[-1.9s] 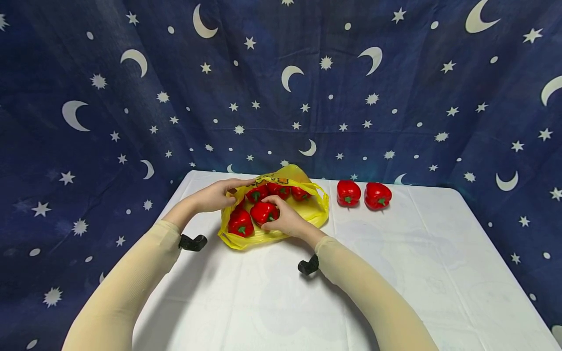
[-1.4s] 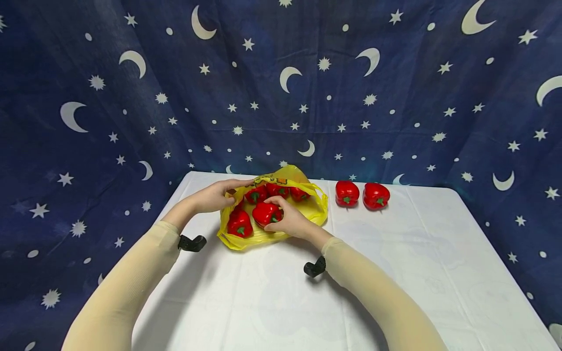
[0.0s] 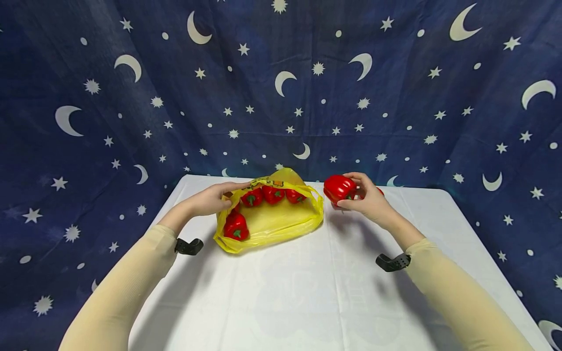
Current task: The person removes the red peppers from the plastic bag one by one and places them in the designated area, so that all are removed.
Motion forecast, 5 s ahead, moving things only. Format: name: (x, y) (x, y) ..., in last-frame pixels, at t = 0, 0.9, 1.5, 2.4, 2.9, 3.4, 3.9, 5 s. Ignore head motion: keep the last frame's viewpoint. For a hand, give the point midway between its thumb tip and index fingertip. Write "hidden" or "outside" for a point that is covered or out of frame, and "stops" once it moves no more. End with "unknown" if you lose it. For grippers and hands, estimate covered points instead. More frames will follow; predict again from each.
red bell pepper: (340, 189) (400, 184) (405, 197) (401, 199) stops
right hand: (344, 188) (405, 181) (411, 192) (408, 195) (419, 189) (369, 176) (278, 211) (235, 224)

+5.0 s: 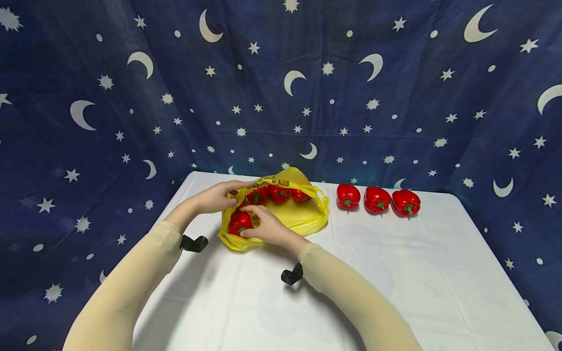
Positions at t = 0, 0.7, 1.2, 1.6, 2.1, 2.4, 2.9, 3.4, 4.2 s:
red bell pepper: (241, 224) (246, 222) (245, 222) (249, 221) (264, 218) (264, 217) (264, 217) (264, 217) (300, 209)
right hand: (241, 222) (252, 220) (243, 221) (249, 222) (265, 218) (262, 216) (263, 218) (265, 217) (305, 209)

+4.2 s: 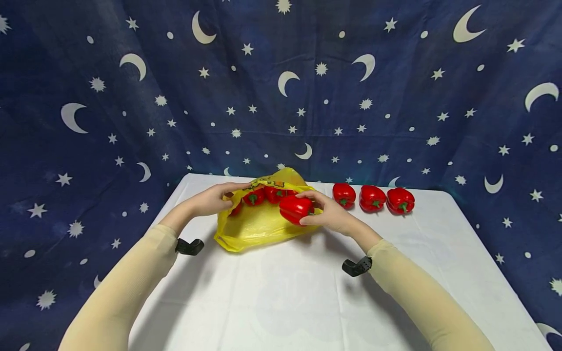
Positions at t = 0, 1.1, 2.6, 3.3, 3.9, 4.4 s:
red bell pepper: (296, 209) (394, 189) (435, 202) (432, 204) stops
right hand: (300, 209) (402, 186) (442, 197) (441, 200) (449, 201) (442, 178)

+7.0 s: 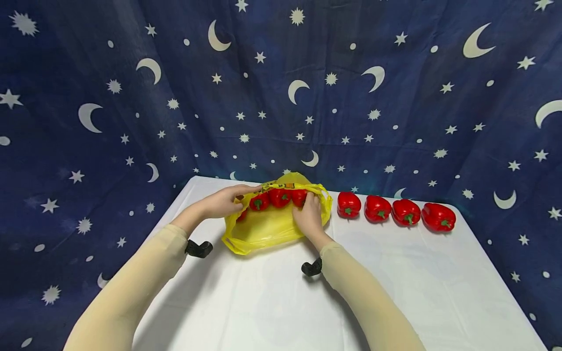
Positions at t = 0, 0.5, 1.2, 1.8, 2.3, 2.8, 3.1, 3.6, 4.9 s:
red bell pepper: (300, 198) (300, 197) (303, 207) (297, 217) (298, 219) (299, 219) (298, 219) (298, 219) (340, 217)
right hand: (302, 202) (302, 198) (306, 209) (302, 218) (302, 219) (300, 220) (299, 220) (299, 221) (343, 218)

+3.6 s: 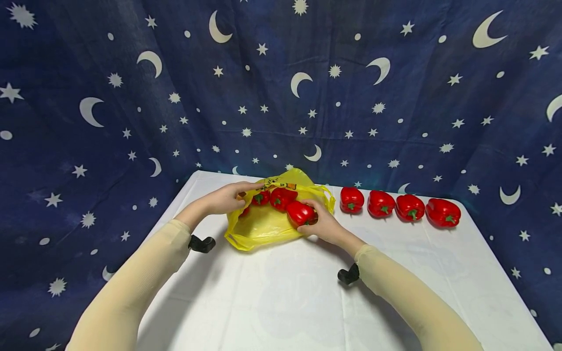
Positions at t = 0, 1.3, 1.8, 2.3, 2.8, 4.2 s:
red bell pepper: (300, 214) (342, 212) (357, 222) (360, 227) stops
right hand: (301, 216) (345, 214) (360, 223) (361, 228) stops

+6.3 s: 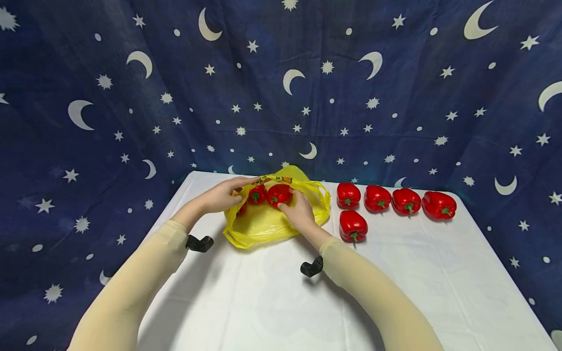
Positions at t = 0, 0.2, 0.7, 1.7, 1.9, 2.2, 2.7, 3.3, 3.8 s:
red bell pepper: (279, 196) (279, 196) (279, 198) (277, 201) (279, 203) (277, 210) (273, 210) stops
right hand: (286, 198) (284, 195) (285, 194) (280, 198) (283, 201) (285, 205) (279, 206) stops

